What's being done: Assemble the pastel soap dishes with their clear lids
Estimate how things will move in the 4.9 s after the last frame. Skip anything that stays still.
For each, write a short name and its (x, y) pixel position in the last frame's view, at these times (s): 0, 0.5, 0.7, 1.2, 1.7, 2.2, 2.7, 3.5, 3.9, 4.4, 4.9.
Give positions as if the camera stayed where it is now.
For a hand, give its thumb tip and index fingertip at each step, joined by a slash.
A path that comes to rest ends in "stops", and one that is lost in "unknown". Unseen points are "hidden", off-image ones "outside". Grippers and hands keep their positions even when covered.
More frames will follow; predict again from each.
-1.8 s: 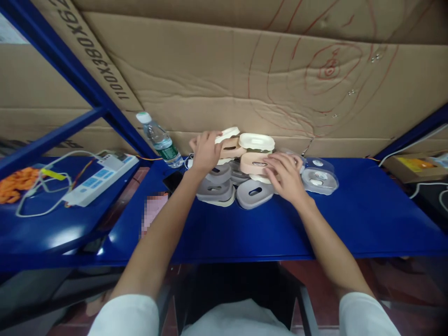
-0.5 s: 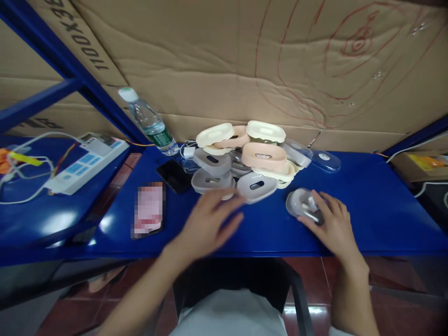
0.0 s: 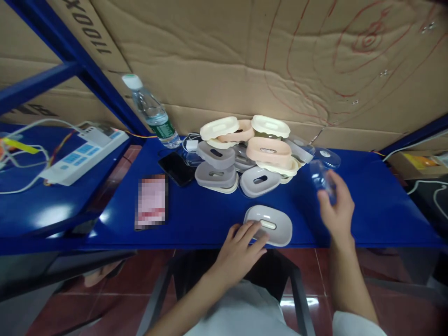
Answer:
clear oval lid: (322, 177) (306, 140) (317, 144) stops
gray slotted soap tray: (268, 225) (263, 227) (259, 219) (220, 167) (238, 223) (297, 210) (313, 180) stops
cream soap dish base: hidden hidden (270, 239) (262, 224) (306, 196) (328, 169) stops
gray slotted soap tray: (260, 180) (260, 180) (260, 180) (260, 180) (260, 180) (260, 180) (260, 180) (258, 183) (260, 183) (241, 224) (239, 224)
cream soap dish base: (219, 127) (219, 127) (219, 127) (219, 127) (219, 127) (219, 127) (219, 127) (219, 127) (219, 127) (221, 127) (216, 117)
left hand: (263, 247)/(267, 236) (261, 244)/(266, 236) (259, 236)/(263, 227) (220, 187)/(222, 174) (232, 240)/(240, 237) (270, 240)/(292, 233) (274, 241)/(283, 238) (240, 222)/(244, 208) (220, 183)/(223, 173) (214, 147)/(216, 138) (204, 139)/(205, 132)
right hand: (314, 189)/(325, 169) (316, 146)/(314, 133) (296, 216)/(295, 194) (275, 242)/(269, 234) (314, 214)/(309, 204) (298, 232)/(296, 213) (300, 200)/(300, 183) (259, 199)/(253, 193) (263, 198)/(258, 187) (237, 256)/(236, 247) (239, 248)/(229, 244)

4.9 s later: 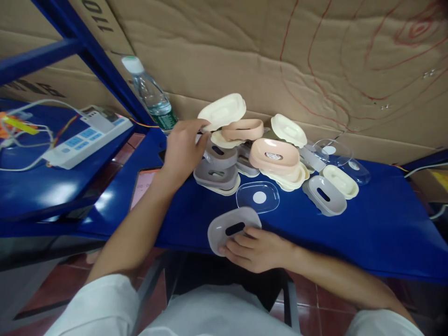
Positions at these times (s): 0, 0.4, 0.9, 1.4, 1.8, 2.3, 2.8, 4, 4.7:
gray slotted soap tray: (234, 230) (240, 229) (246, 218) (245, 213) (236, 224) (234, 228) (236, 230) (232, 229) (338, 245)
clear oval lid: (258, 197) (258, 197) (258, 197) (258, 197) (256, 189) (268, 210) (228, 222) (225, 227) (339, 241)
cream soap dish base: (222, 111) (195, 208) (221, 233) (240, 220) (235, 225) (235, 229) (238, 229) hidden hidden
left hand: (207, 135)/(209, 127) (178, 237)/(184, 227) (211, 251)/(216, 243) (227, 236)/(234, 223) (229, 242)/(226, 235) (228, 246)/(227, 216) (230, 249)/(231, 216) (227, 248)/(230, 221) (225, 235)/(231, 216)
right hand: (231, 258)/(221, 252) (230, 257)/(225, 248) (236, 238)/(231, 227) (244, 237)/(232, 230) (274, 211)/(271, 202) (300, 199)/(294, 198) (256, 229)/(257, 208) (251, 249)/(234, 236) (339, 265)/(346, 250)

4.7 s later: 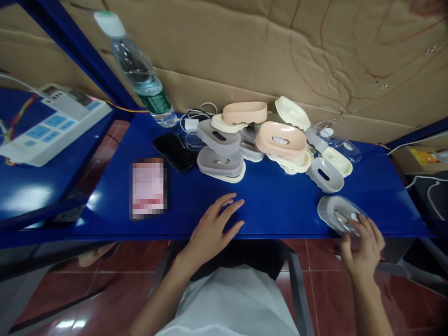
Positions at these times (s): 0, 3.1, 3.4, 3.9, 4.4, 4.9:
gray slotted soap tray: (342, 217) (371, 200) stops
clear oval lid: (344, 214) (375, 197) stops
gray slotted soap tray: (221, 162) (221, 162) (221, 165) (224, 164) (284, 198) (266, 198)
cream soap dish base: (231, 177) (231, 177) (231, 177) (231, 177) (227, 202) (232, 210)
left hand: (239, 220)/(243, 202) (239, 220)/(241, 214) (240, 219)/(243, 213) (238, 219)/(242, 212) (235, 221)/(240, 217) (224, 225)/(223, 204)
right hand: (339, 234)/(345, 222) (255, 230)/(229, 223) (233, 181)/(229, 166) (246, 168)/(238, 164) (299, 220)/(295, 212) (278, 219)/(276, 210)

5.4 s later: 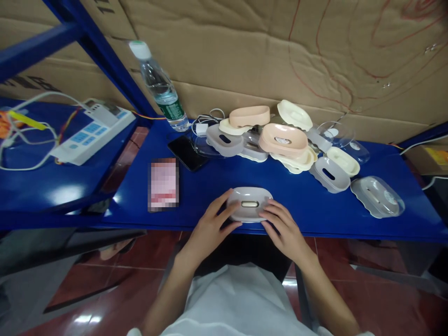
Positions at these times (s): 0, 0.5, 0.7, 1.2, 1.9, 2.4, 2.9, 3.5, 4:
gray slotted soap tray: (249, 203) (287, 205) (334, 203) (345, 199) stops
cream soap dish base: (249, 219) (287, 206) (335, 204) hidden hidden hidden hidden hidden hidden
peach slotted soap tray: (283, 141) (283, 141) (283, 141) (283, 140) (261, 193) (260, 194) (251, 200) (228, 186) (251, 195)
cream soap dish base: (294, 159) (294, 159) (294, 159) (294, 159) (294, 159) (291, 151) (287, 169) (256, 198) (252, 211)
left hand: (237, 220)/(242, 203) (234, 219)/(239, 202) (238, 215)/(244, 204) (237, 211)/(243, 206) (232, 208)/(233, 191) (236, 210)/(240, 196) (237, 216)/(239, 211) (219, 205)/(217, 199) (240, 212)/(241, 204)
right hand: (264, 225)/(257, 214) (296, 229)/(291, 217) (336, 225)/(336, 213) (305, 168)/(306, 152) (269, 213)/(263, 206) (302, 167)/(304, 158) (302, 190)/(303, 181) (273, 218)/(268, 206) (266, 215)/(261, 205)

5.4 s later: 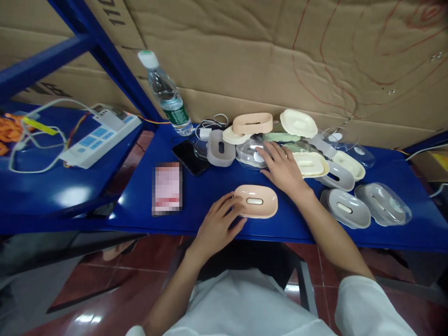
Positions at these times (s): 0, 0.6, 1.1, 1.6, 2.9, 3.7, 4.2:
peach slotted soap tray: (255, 201) (256, 204) (256, 207) (258, 212) (323, 197) stops
clear oval lid: (255, 151) (263, 201) (258, 204) (260, 208) (326, 193) stops
gray slotted soap tray: (221, 147) (221, 147) (221, 147) (221, 147) (223, 149) (229, 195) (250, 208)
cream soap dish base: (309, 164) (309, 164) (309, 164) (309, 164) (310, 165) (261, 202) (256, 227)
left hand: (243, 218)/(246, 211) (242, 218)/(244, 201) (244, 223)/(244, 205) (245, 226)/(245, 207) (226, 166)/(232, 158) (223, 219)/(222, 208) (234, 231)/(244, 221)
right hand: (263, 170)/(258, 148) (272, 219)/(270, 199) (264, 227)/(262, 205) (263, 233)/(264, 209) (299, 178)/(295, 166) (271, 206)/(279, 193) (266, 224)/(263, 204)

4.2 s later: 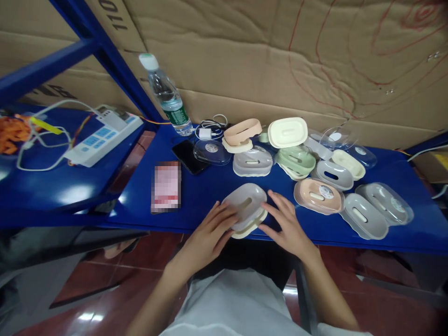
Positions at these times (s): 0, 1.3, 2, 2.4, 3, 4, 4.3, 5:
gray slotted soap tray: (244, 205) (242, 200) (246, 212) (246, 212) (249, 210) (288, 201) stops
cream soap dish base: (251, 225) (242, 200) hidden hidden hidden hidden hidden hidden
clear oval lid: (253, 157) (254, 155) (246, 208) (244, 207) (248, 206) (291, 198) stops
gray slotted soap tray: (252, 162) (252, 162) (252, 162) (252, 162) (252, 162) (239, 172) (231, 173) (227, 192)
cream soap dish base: hidden (245, 182) (245, 182) (245, 182) (245, 182) (245, 182) (245, 182) (230, 216)
left hand: (230, 230)/(241, 219) (235, 216)/(233, 210) (235, 228)/(235, 201) (236, 228)/(235, 203) (236, 226)/(239, 201) (237, 187)/(238, 179) (224, 185)/(223, 178) (219, 212)/(222, 203)
right hand: (263, 224)/(260, 203) (266, 161)/(267, 152) (260, 231)/(256, 224) (258, 231)/(253, 218) (262, 229)/(257, 213) (294, 220)/(300, 203) (254, 224)/(247, 204) (247, 221)/(239, 206)

